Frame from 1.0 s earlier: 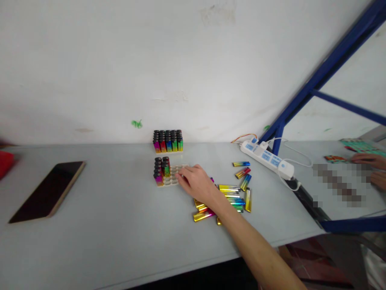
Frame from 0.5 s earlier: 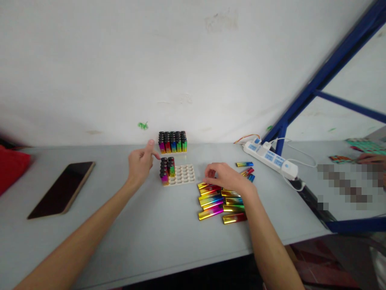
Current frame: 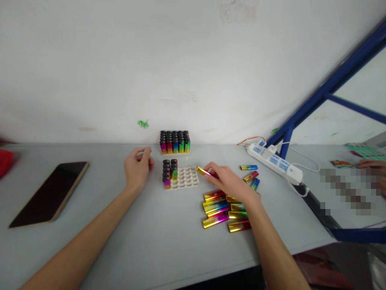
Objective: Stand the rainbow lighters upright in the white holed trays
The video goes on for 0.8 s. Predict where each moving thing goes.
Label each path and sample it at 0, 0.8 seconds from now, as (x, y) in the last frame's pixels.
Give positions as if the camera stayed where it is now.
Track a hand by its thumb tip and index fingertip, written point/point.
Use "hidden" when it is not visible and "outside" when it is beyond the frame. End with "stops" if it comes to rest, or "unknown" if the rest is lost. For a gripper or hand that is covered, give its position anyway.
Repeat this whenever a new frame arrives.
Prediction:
left hand: (152, 147)/(152, 152) (162, 155)/(166, 154)
right hand: (204, 175)/(203, 175) (192, 170)/(193, 179)

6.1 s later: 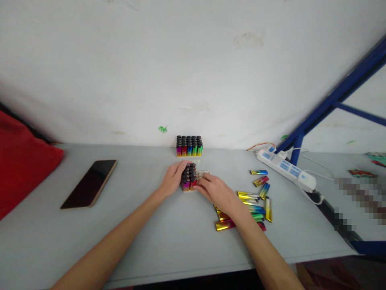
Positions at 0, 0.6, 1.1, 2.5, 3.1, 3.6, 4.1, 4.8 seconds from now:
blue and gold lighter: (259, 172) (258, 171) (239, 159) (210, 167) (197, 169) stops
left hand: (188, 160)/(193, 167) (194, 165)/(195, 167) (190, 164)/(190, 167) (186, 161)/(191, 167) (184, 161)/(188, 162) stops
right hand: (194, 188)/(195, 189) (261, 170)/(256, 167) (237, 158)/(238, 154) (202, 164)/(204, 174) (193, 169)/(194, 174) (192, 173)/(193, 175) (193, 175)/(193, 176) (243, 169)/(241, 166)

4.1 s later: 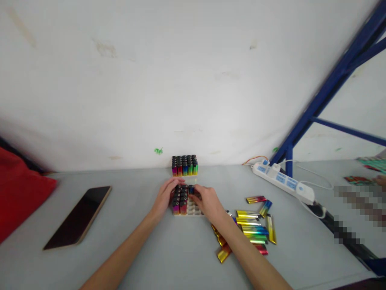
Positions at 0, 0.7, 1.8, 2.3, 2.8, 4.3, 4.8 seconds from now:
red and gold lighter: (255, 200) (252, 195) (203, 183) (208, 194) (202, 195) (192, 197) (192, 197)
gold lighter: (271, 229) (271, 229) (271, 229) (271, 229) (271, 229) (279, 206) (204, 188)
right hand: (191, 197)/(191, 197) (241, 187)/(239, 183) (198, 182)/(198, 188) (199, 190)/(206, 203) (195, 192)/(201, 201) (269, 202)/(268, 203) (197, 183)/(206, 196)

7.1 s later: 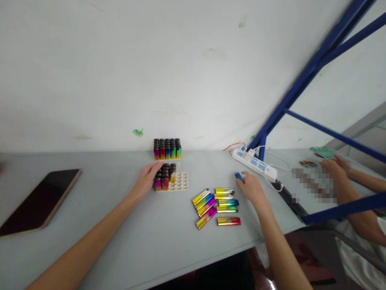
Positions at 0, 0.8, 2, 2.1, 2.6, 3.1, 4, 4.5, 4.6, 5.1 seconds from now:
blue and gold lighter: (239, 177) (184, 176) (174, 181) stops
magenta and gold lighter: (206, 217) (206, 217) (206, 217) (206, 217) (206, 217) (203, 198) (200, 187) (199, 166) (187, 173) (184, 183)
bunch of rainbow lighters: (219, 204) (219, 204) (219, 204) (219, 204) (219, 204) (211, 186) (207, 181) (215, 183) stops
right hand: (236, 177)/(238, 173) (175, 172)/(182, 184) (174, 183)/(174, 184) (172, 183)/(174, 183) (214, 181)/(215, 176) (202, 195)/(199, 180) (205, 190)/(201, 190) (199, 153)/(197, 161) (187, 160)/(184, 166) (182, 170)/(185, 190)

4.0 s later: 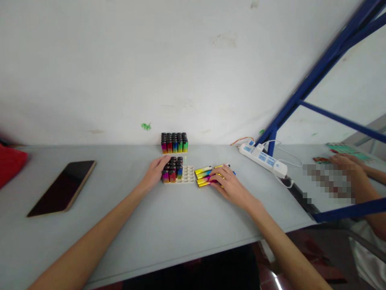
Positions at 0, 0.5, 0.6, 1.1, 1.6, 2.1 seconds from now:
magenta and gold lighter: (207, 180) (206, 158) (194, 166) (191, 176) (192, 174) (186, 173)
bunch of rainbow lighters: (214, 174) (222, 176) stops
right hand: (212, 184)/(208, 183) (207, 147)/(204, 155) (194, 153)/(191, 160) (189, 163)/(192, 183) (191, 162)/(185, 178) (184, 174)/(184, 175)

